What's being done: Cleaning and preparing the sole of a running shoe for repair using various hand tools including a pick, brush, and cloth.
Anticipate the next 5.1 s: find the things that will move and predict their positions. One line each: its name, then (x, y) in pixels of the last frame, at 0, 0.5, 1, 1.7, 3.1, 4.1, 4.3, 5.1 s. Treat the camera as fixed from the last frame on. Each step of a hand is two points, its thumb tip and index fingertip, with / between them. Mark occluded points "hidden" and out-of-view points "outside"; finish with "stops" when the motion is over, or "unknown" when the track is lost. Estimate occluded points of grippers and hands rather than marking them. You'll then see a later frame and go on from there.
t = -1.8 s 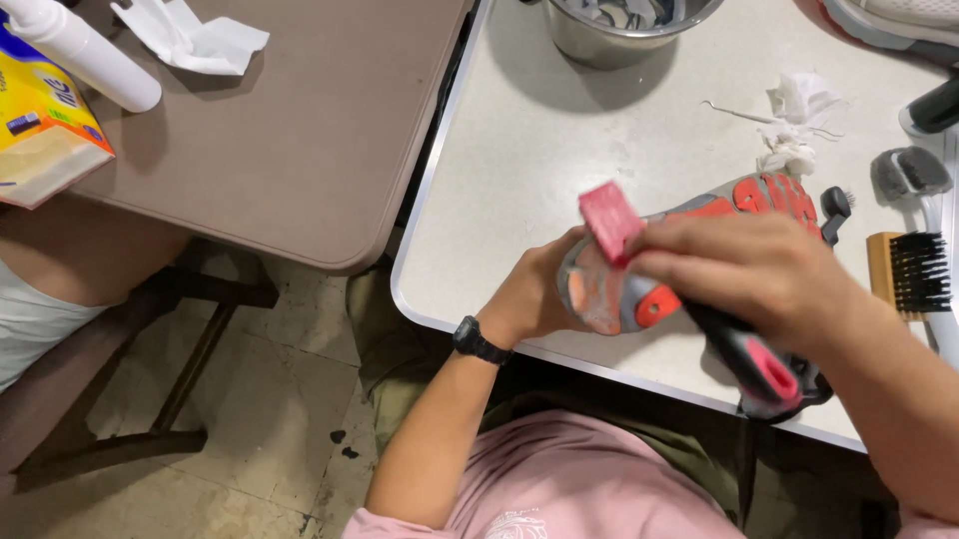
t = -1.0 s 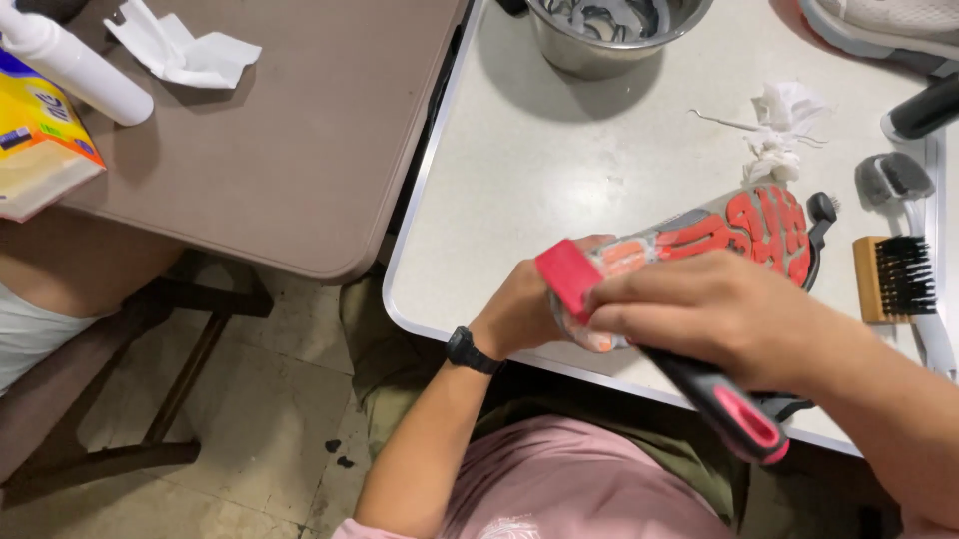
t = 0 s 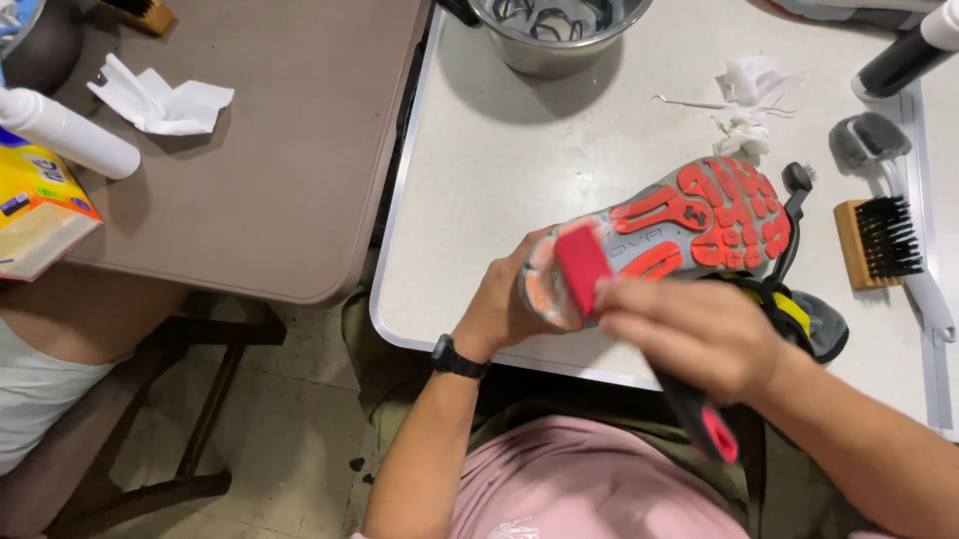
running shoe with orange and grey sole: (659, 244) (664, 238) (662, 231) (658, 245) (667, 245) (647, 260) (654, 257) (655, 251)
red and black wire brush: (647, 347) (674, 350) (649, 326) (618, 397) (633, 396) (538, 120) (561, 134) (560, 154)
grey and yellow cloth: (794, 317) (794, 317) (794, 317) (794, 317) (794, 317) (794, 317) (794, 317) (850, 352)
left hand: (593, 322)/(577, 221) (589, 321)/(586, 234) (576, 305)/(567, 231) (572, 305)/(566, 232) (569, 309)/(558, 238) (580, 321)/(570, 234) (585, 319)/(574, 234) (582, 321)/(565, 232)
right hand: (628, 352)/(604, 341) (655, 375)/(624, 350) (639, 349)/(607, 330) (612, 371)/(586, 349) (602, 371)/(576, 355) (553, 105)/(568, 83) (590, 130)/(594, 118) (839, 339)/(854, 316)

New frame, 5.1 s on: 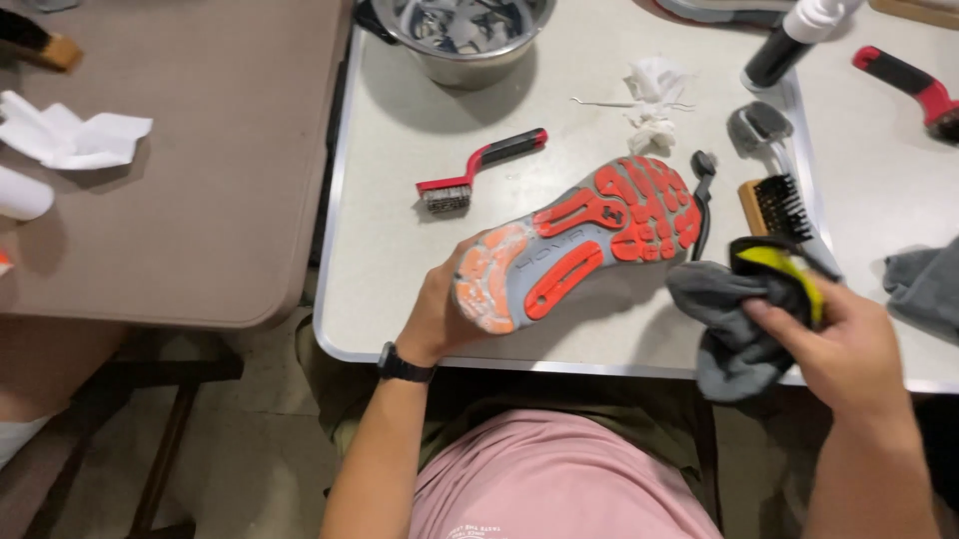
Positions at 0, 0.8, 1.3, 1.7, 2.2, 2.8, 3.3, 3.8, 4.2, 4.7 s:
running shoe with orange and grey sole: (577, 244) (612, 216) (580, 240) (633, 209) (621, 216) (620, 208) (596, 220) (621, 223) (609, 223) (549, 244)
grey and yellow cloth: (746, 314) (490, 269) (605, 318) (518, 270) (491, 234) (454, 295) (467, 295) (498, 291) (510, 307) (561, 291)
left hand: (519, 317)/(493, 234) (520, 305)/(500, 238) (523, 306)/(503, 228) (524, 319)/(501, 244) (524, 325)/(504, 263) (520, 311)/(503, 242) (504, 290)/(502, 236) (491, 280)/(498, 235) (518, 300)/(510, 230) (526, 313)/(509, 230)
right hand: (746, 306)/(756, 284) (495, 316)/(450, 299) (636, 297)/(613, 268) (505, 268)/(473, 245) (460, 215)/(442, 182) (542, 290)/(477, 277) (530, 333)/(501, 330) (560, 317)/(490, 248) (588, 291)/(535, 287) (584, 283)/(568, 252)

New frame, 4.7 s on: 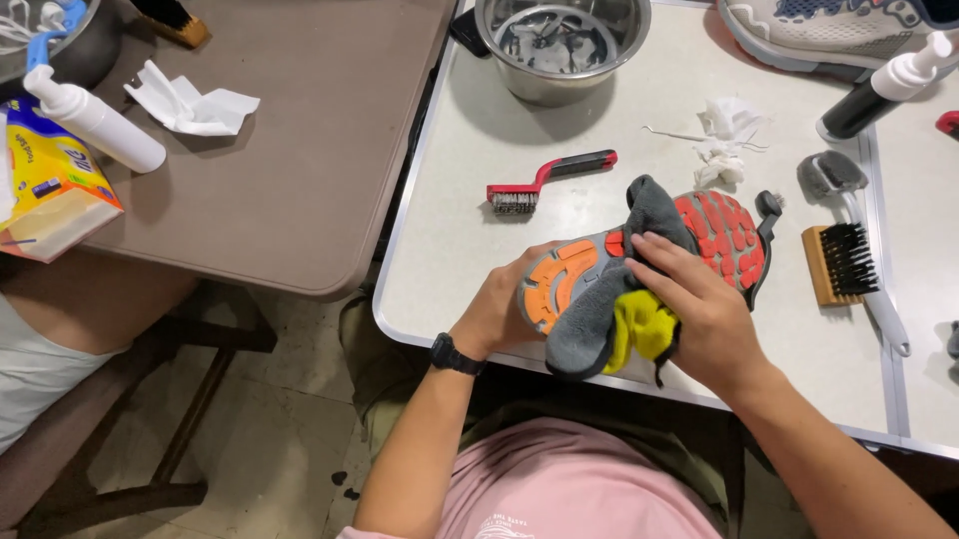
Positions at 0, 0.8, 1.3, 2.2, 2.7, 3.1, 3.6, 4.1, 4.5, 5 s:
running shoe with orange and grey sole: (607, 258) (657, 252) (560, 294) (632, 269) (659, 243) (658, 253) (633, 273) (626, 258) (626, 252) (633, 258)
grey and yellow cloth: (622, 299) (548, 302) (620, 260) (735, 348) (611, 266) (559, 277) (668, 397) (723, 364) (728, 357) (733, 356)
left hand: (576, 321)/(570, 239) (562, 314)/(558, 258) (577, 334)/(565, 246) (567, 320)/(567, 242) (569, 318)/(565, 241) (559, 323)/(556, 264) (569, 333)/(565, 252) (572, 326)/(553, 254) (566, 301)/(544, 248) (571, 329)/(554, 261)
right hand: (638, 298)/(627, 267) (578, 312)/(561, 306) (655, 260)/(644, 217) (749, 345)/(729, 317) (628, 273)/(606, 233) (556, 299)/(538, 279) (723, 404)/(649, 383) (742, 351)/(708, 337) (730, 335)/(716, 330) (732, 333)/(718, 323)

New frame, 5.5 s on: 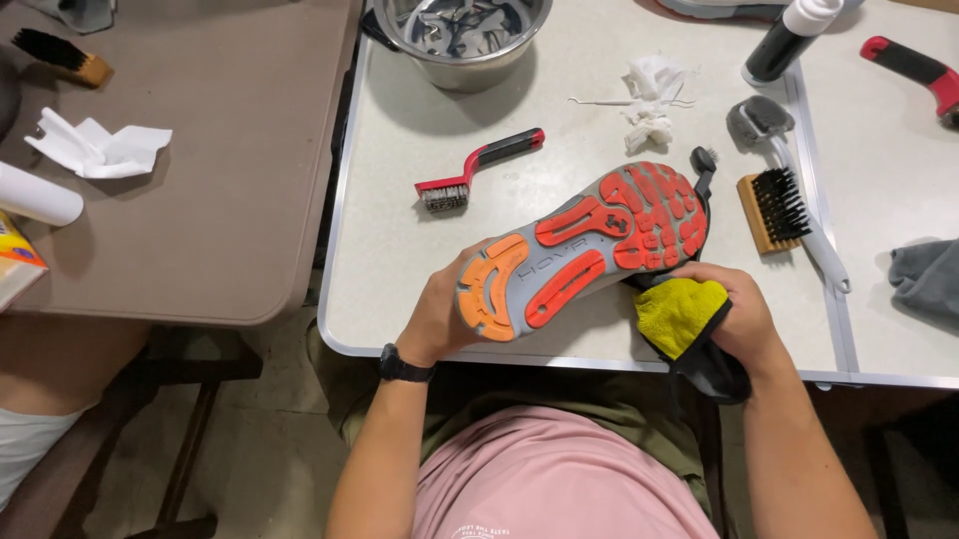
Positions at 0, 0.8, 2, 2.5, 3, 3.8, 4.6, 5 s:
running shoe with orange and grey sole: (581, 250) (585, 246) (580, 251) (583, 249) (556, 250) (559, 246) (546, 243) (547, 243)
grey and yellow cloth: (686, 322) (691, 321) (642, 286) (684, 313) (724, 306) stops
crumpled white tissue: (655, 78) (655, 78) (655, 78) (655, 78) (655, 78) (696, 24) (565, 244) (556, 272)
left hand: (525, 320)/(504, 234) (523, 312)/(501, 231) (525, 313)/(507, 240) (520, 315)/(505, 243) (494, 324)/(448, 229) (501, 318)/(465, 235) (495, 318)/(457, 235) (504, 320)/(460, 233)
right hand: (682, 294)/(663, 288) (687, 294)/(669, 288) (650, 292)/(645, 262) (739, 334)/(683, 295) (764, 166)/(760, 141) (709, 22)/(724, 18) (570, 256)/(549, 237) (540, 286)/(531, 288)

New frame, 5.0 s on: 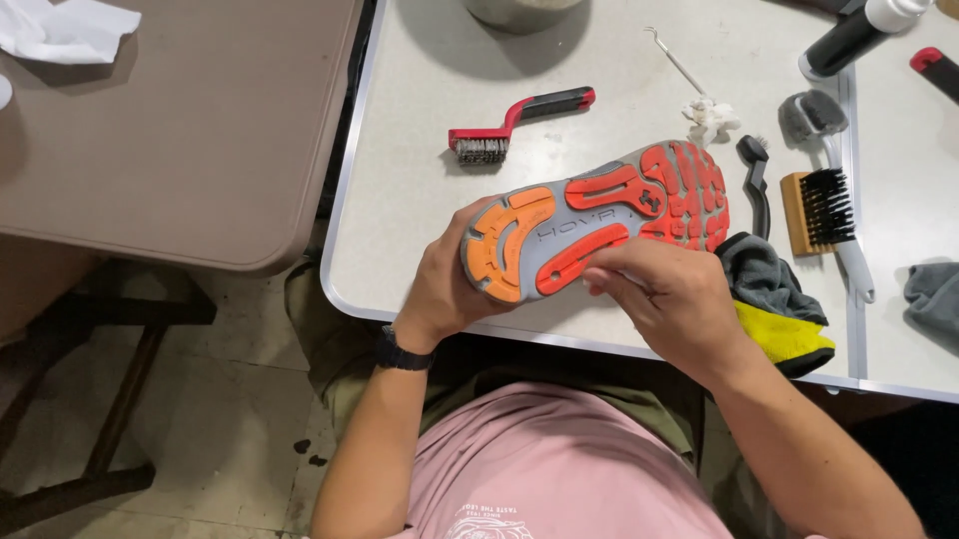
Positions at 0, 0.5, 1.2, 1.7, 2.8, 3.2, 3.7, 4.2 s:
crumpled white tissue: (614, 252) (585, 285) (581, 278) (579, 272) (581, 286) (582, 291) (663, 275) (638, 268)
right hand: (591, 268)/(581, 269) (574, 283)/(562, 267) (589, 283)/(560, 282) (574, 303)/(570, 288) (585, 289)/(566, 279) (569, 290)/(566, 283) (641, 268)/(636, 268) (618, 277)/(616, 265)

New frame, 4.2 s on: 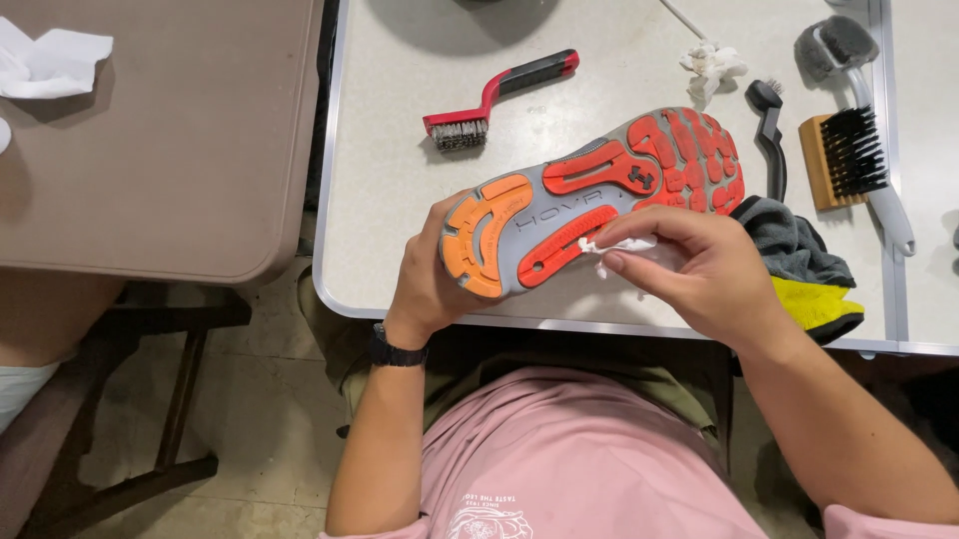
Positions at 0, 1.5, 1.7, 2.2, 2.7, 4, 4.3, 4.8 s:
running shoe with orange and grey sole: (592, 205) (589, 204) (589, 205) (571, 206) (571, 206) (591, 197) (589, 198) (576, 205)
crumpled white tissue: (622, 250) (637, 283) stops
thin metal pick: (685, 21) outside outside (669, 92) (670, 119) (648, 222) (646, 195) (627, 164)
left hand: (519, 287)/(478, 194) (526, 286)/(433, 208) (527, 286)/(433, 208) (404, 331)/(382, 272) outside/(300, 526) (525, 291)/(432, 182) (522, 288)/(434, 186) (519, 289)/(438, 188)
right hand: (606, 259)/(603, 246) outside outside (648, 113)/(637, 108) (635, 165)/(627, 153) (576, 258)/(574, 257) (581, 232)/(581, 238) (581, 193)/(589, 212)

